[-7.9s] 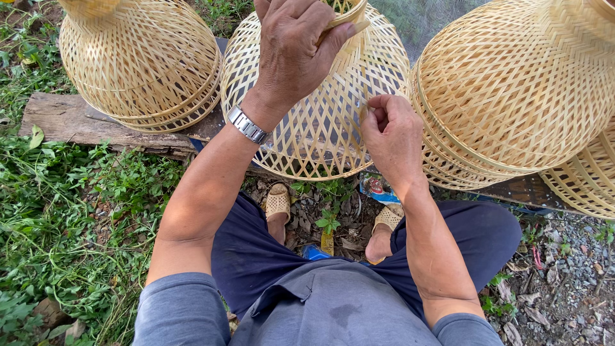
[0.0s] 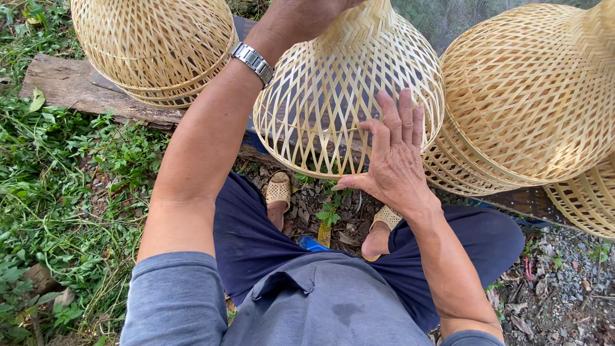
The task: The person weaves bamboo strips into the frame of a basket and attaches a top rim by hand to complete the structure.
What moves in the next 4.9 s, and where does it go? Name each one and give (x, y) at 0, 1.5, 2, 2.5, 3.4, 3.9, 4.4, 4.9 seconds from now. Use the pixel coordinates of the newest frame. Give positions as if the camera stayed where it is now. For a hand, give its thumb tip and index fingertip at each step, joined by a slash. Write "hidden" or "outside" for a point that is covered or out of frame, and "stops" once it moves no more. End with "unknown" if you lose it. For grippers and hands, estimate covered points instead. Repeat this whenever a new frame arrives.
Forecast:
bell-shaped woven bamboo basket: (348, 85) (345, 92) (342, 93) (340, 91) (329, 87) (336, 91) (346, 73) (342, 78)
left hand: (359, 2)/outside (339, 2)/outside unknown
right hand: (339, 186)/(365, 124) (366, 177)/(420, 135) (360, 179)/(399, 134) (360, 199)/(408, 133) (382, 180)/(425, 125) (419, 155)/(400, 133) (369, 176)/(398, 137) (349, 183)/(380, 120)

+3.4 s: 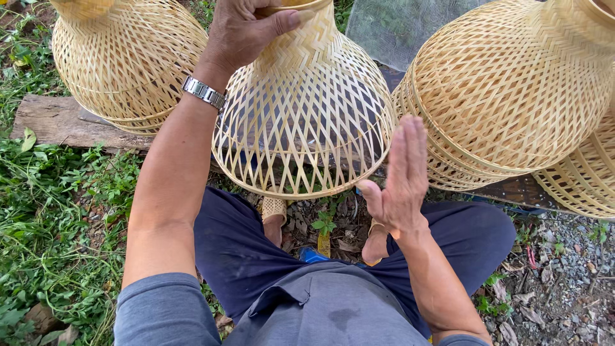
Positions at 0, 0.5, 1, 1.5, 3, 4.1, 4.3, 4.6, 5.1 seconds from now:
bell-shaped woven bamboo basket: (303, 99) (310, 102) (319, 83) (314, 89) (297, 91) (298, 103) stops
left hand: (292, 21)/(283, 25) (288, 19)/(285, 24) (304, 4)/(297, 7) (308, 11)/(306, 6) (291, 16)/(281, 19) (290, 30)/(283, 22) (290, 31)/(282, 25) stops
right hand: (359, 184)/(393, 128) (398, 156)/(379, 136) (350, 182)/(373, 141) (333, 190)/(354, 126) (343, 186)/(371, 137) (331, 201)/(346, 142) (331, 200)/(346, 143) (331, 204)/(353, 141) (327, 198)/(377, 146)

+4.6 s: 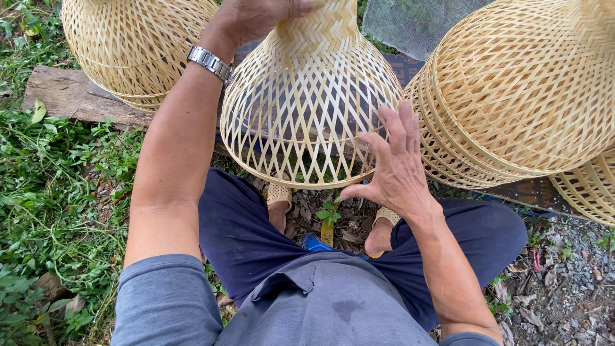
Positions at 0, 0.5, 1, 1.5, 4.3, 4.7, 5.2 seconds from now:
bell-shaped woven bamboo basket: (313, 91) (310, 93) (326, 88) (324, 87) (319, 81) (321, 80) (307, 85)
left hand: (307, 13)/(300, 6) (313, 12)/(304, 8) (303, 5)/outside (309, 7)/(307, 4) outside outside/(299, 5) outside
right hand: (342, 196)/(369, 133) (338, 190)/(393, 139) (342, 187)/(370, 131) (338, 189)/(358, 138) (307, 198)/(323, 137) (319, 186)/(346, 133) (366, 174)/(390, 129)

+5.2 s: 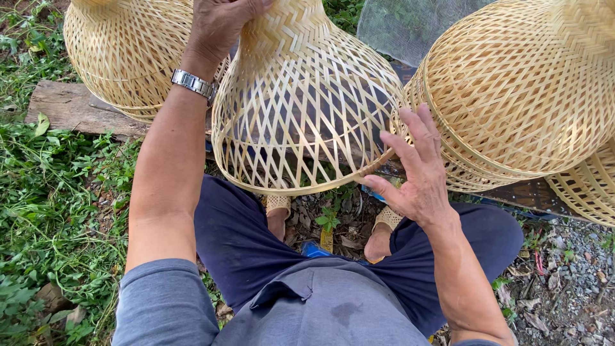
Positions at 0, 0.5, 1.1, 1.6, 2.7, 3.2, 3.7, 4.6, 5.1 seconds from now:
bell-shaped woven bamboo basket: (304, 94) (304, 97) (305, 98) (304, 110) (305, 111) (301, 109) (311, 101) (326, 90) (320, 89)
left hand: (261, 6)/(259, 7) (279, 13)/(275, 9) (276, 18)/(279, 11) (271, 13)/(264, 21) (273, 16)/(271, 13) (273, 10)/(272, 0) unknown
right hand: (364, 180)/(386, 135) (371, 158)/(361, 140) (377, 154)/(379, 135) (364, 207)/(381, 130) (365, 208)/(392, 135) (350, 209)/(397, 133) (386, 177)/(425, 131) (328, 206)/(352, 154) (330, 194)/(356, 146)

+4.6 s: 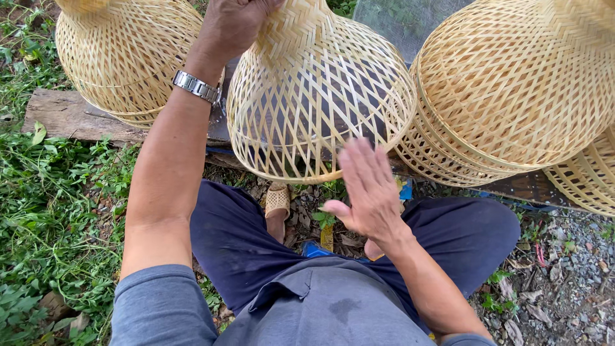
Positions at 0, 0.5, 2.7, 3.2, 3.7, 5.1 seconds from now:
bell-shaped woven bamboo basket: (318, 88) (311, 88) (300, 89) (306, 91) (303, 96) (306, 97)
right hand: (323, 205)/(345, 152) (324, 193)/(350, 144) (328, 187)/(351, 133) (340, 195)/(373, 125) (341, 175)/(361, 139) (371, 184)/(403, 127)

